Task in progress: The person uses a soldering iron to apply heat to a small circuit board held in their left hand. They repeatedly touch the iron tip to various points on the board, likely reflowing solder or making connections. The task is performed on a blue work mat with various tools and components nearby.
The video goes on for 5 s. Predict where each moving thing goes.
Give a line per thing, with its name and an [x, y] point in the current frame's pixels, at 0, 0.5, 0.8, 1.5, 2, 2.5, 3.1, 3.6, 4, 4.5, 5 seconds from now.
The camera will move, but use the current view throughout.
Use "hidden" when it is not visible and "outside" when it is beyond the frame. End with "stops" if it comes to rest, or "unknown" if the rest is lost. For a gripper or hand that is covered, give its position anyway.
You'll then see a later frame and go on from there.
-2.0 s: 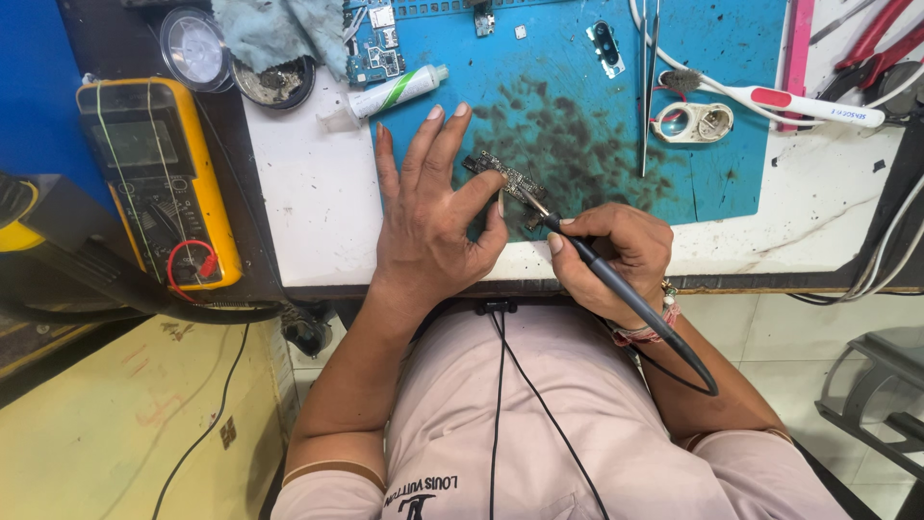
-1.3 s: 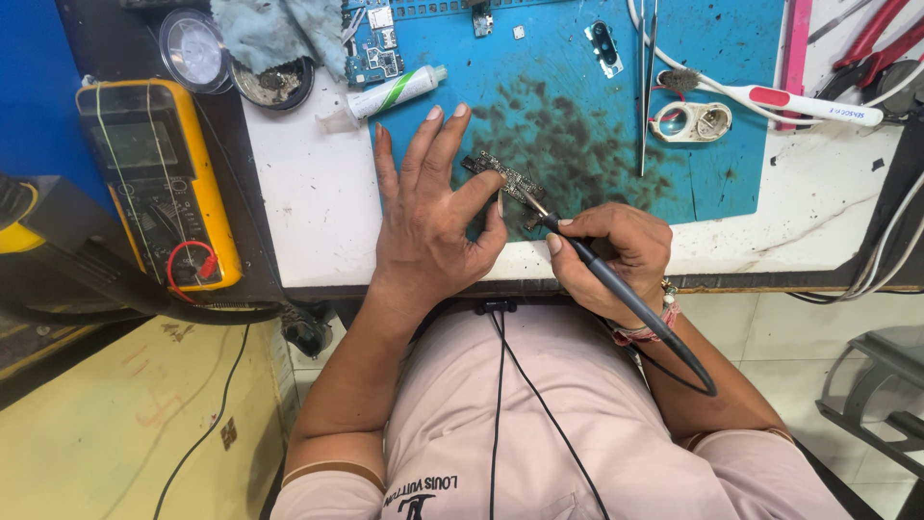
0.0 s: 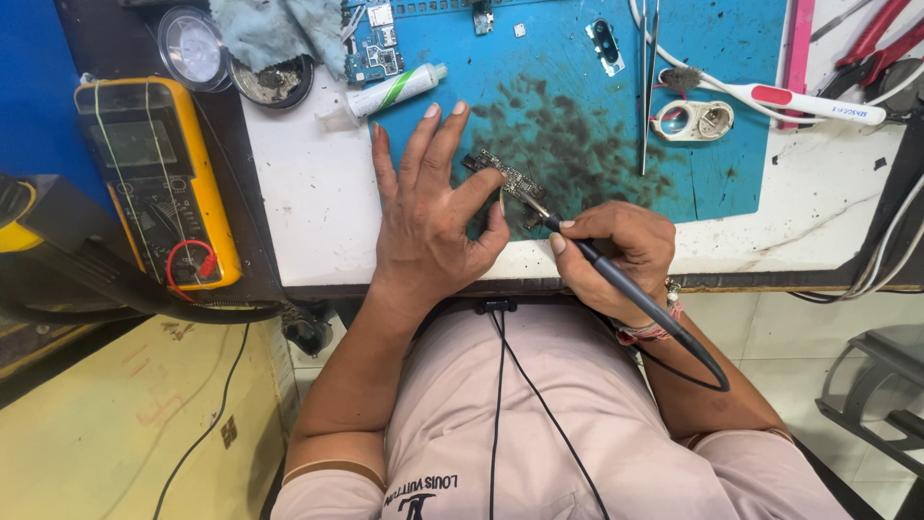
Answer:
black soldering iron: [611, 272] [609, 270] [608, 270] [586, 284] [590, 283] [594, 282] stops

